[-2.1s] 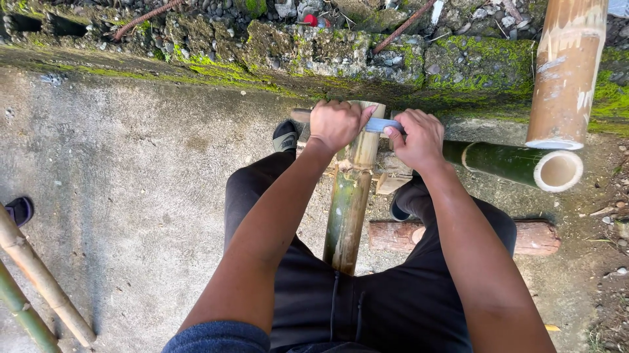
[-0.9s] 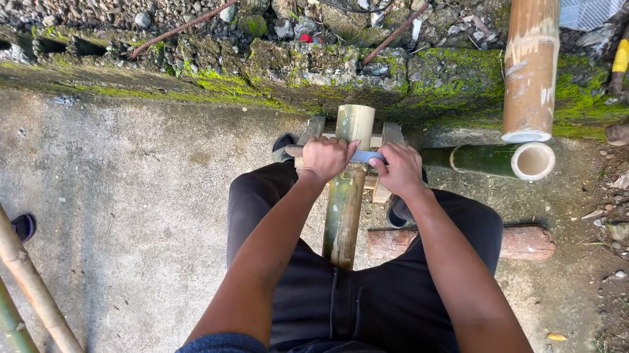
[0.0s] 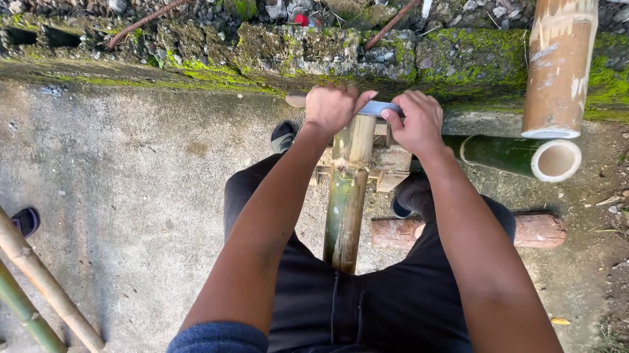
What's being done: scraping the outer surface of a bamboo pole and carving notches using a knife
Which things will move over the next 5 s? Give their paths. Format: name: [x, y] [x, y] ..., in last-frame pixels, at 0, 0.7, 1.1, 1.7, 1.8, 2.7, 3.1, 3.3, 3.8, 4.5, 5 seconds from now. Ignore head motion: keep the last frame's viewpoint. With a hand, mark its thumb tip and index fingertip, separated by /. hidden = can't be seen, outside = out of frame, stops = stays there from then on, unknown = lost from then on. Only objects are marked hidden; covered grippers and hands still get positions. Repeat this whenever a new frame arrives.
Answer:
steel-bladed knife: [370, 108] [368, 114] [366, 122] [366, 139] [365, 144] [368, 128] [366, 146] [365, 157] [366, 101] [366, 101] [367, 111]
left hand: [373, 96]/[346, 102] [370, 103]/[346, 109] [368, 111]/[346, 117] [369, 127]/[344, 133] [367, 131]/[343, 139] [369, 116]/[341, 124] [368, 139]/[343, 142] [364, 149]/[339, 154] [366, 89]/[337, 96] [367, 95]/[340, 95] [367, 105]/[339, 108]
right hand: [383, 111]/[396, 109] [382, 117]/[394, 114] [381, 126]/[393, 122] [380, 142]/[392, 139] [379, 147]/[391, 144] [385, 132]/[396, 129] [382, 150]/[394, 148] [381, 161]/[393, 159] [383, 105]/[394, 103] [383, 105]/[393, 100] [383, 114]/[393, 110]

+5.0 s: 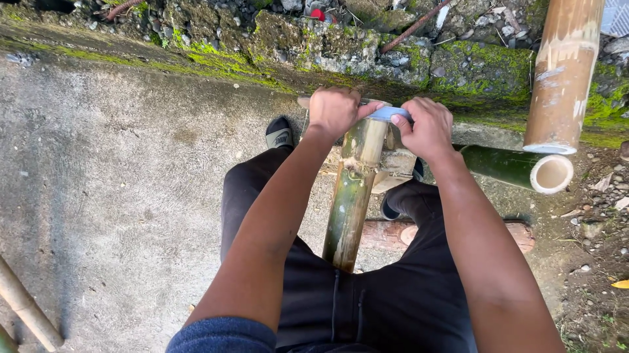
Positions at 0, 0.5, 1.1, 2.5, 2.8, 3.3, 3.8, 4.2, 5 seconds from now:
steel-bladed knife: [378, 113] [376, 150] [381, 89] [379, 85] [378, 86] [377, 86] [377, 89] [378, 95] [380, 87]
left hand: [380, 106]/[350, 107] [373, 144]/[346, 142] [385, 82]/[351, 83] [380, 78]/[351, 79] [379, 78]/[349, 80] [378, 80]/[347, 82] [378, 81]/[349, 83] [377, 88]/[347, 90] [383, 81]/[351, 80]
right hand: [395, 116]/[404, 114] [387, 153]/[399, 152] [396, 95]/[408, 92] [395, 89]/[406, 85] [394, 89]/[405, 85] [392, 89]/[405, 87] [393, 93]/[404, 89] [393, 100]/[402, 97] [395, 92]/[406, 89]

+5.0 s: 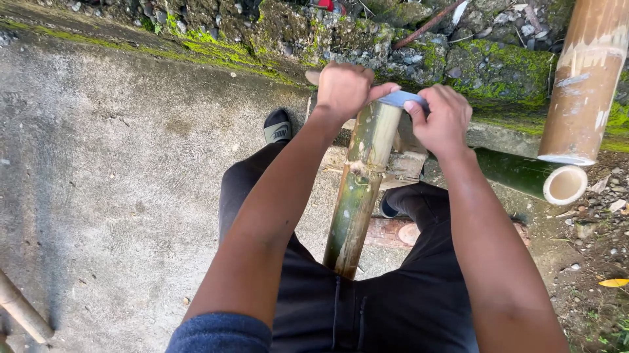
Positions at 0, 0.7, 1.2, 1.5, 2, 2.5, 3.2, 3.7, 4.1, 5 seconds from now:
steel-bladed knife: [392, 97] [392, 101] [391, 106] [391, 111] [389, 132] [382, 161] [378, 161] [387, 96] [385, 94] [385, 101]
left hand: [396, 91]/[361, 87] [396, 94]/[363, 91] [395, 99]/[363, 96] [394, 105]/[359, 103] [387, 128]/[357, 126] [381, 154]/[350, 152] [376, 156]/[347, 148] [388, 89]/[357, 86] [387, 85]/[356, 84] [388, 94]/[356, 94]
right hand: [407, 103]/[419, 100] [409, 107]/[421, 103] [409, 111]/[420, 108] [407, 117]/[419, 113] [403, 137]/[414, 133] [395, 166]/[407, 163] [390, 165]/[404, 165] [403, 100]/[415, 97] [402, 97]/[416, 96] [403, 104]/[415, 104]

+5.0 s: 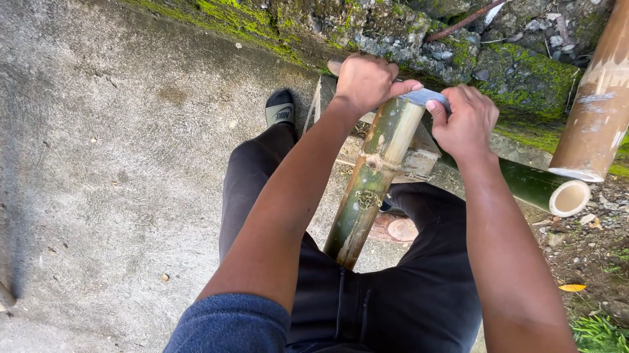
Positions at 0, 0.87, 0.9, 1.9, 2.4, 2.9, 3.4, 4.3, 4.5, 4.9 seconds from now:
steel-bladed knife: [413, 95] [410, 127] [411, 127] [395, 159] [421, 93] [414, 90] [413, 98] [402, 133] [413, 98] [420, 96]
left hand: [418, 89]/[382, 84] [412, 120]/[379, 112] [412, 121]/[380, 113] [395, 154]/[362, 150] [428, 86]/[388, 79] [420, 82]/[382, 77] [418, 91]/[380, 87] [402, 125]/[372, 116] [421, 88]/[383, 84] [425, 87]/[387, 84]
right hand: [431, 101]/[443, 102] [423, 133]/[435, 131] [422, 135]/[434, 133] [407, 166]/[419, 165] [436, 102]/[452, 100] [431, 97]/[446, 94] [431, 103]/[443, 101] [414, 138]/[428, 140] [429, 105]/[444, 105] [437, 101]/[450, 102]

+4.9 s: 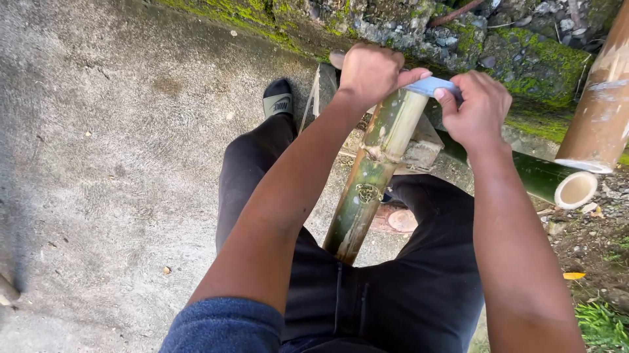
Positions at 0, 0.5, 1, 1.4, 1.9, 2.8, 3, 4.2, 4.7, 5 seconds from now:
steel-bladed knife: [421, 85] [420, 98] [414, 116] [413, 98] [407, 97] [401, 102] [403, 99] [394, 122] stops
left hand: [426, 77]/[387, 74] [425, 88]/[386, 84] [418, 106]/[383, 100] [419, 89]/[382, 84] [411, 104]/[379, 87] [405, 110]/[378, 91] [405, 111]/[377, 93] [398, 128]/[368, 113] stops
right hand: [438, 91]/[452, 92] [435, 103]/[449, 103] [429, 119]/[442, 118] [420, 106]/[441, 104] [418, 105]/[432, 105] [412, 112]/[425, 113] [411, 111]/[426, 111] [405, 133]/[418, 129] stops

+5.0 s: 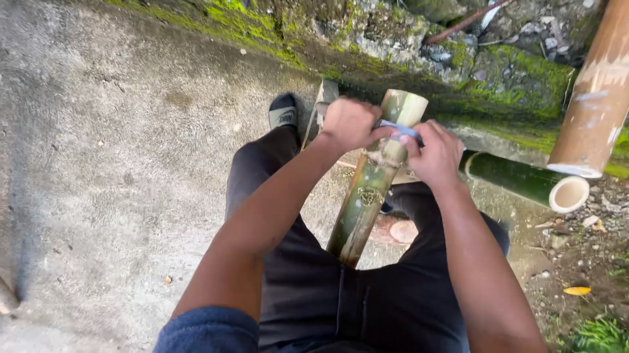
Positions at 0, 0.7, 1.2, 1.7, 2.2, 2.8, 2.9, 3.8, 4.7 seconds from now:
steel-bladed knife: [395, 128] [395, 122] [388, 134] [379, 177] [463, 124] [457, 120] [451, 122] [447, 120] [413, 82]
left hand: [394, 134]/[367, 122] [396, 138]/[366, 125] [389, 139]/[363, 127] [380, 186]/[355, 169] [417, 180]/[411, 150] [417, 229]/[399, 225] [438, 199]/[422, 181] [401, 113]/[361, 128] [406, 90]/[385, 66]
right hand: [399, 139]/[412, 137] [404, 138]/[414, 138] [399, 145]/[406, 142] [392, 185]/[402, 180] [456, 161]/[450, 165] [454, 155]/[446, 161] [449, 156]/[442, 161] [443, 153]/[437, 161] [425, 92]/[436, 89]

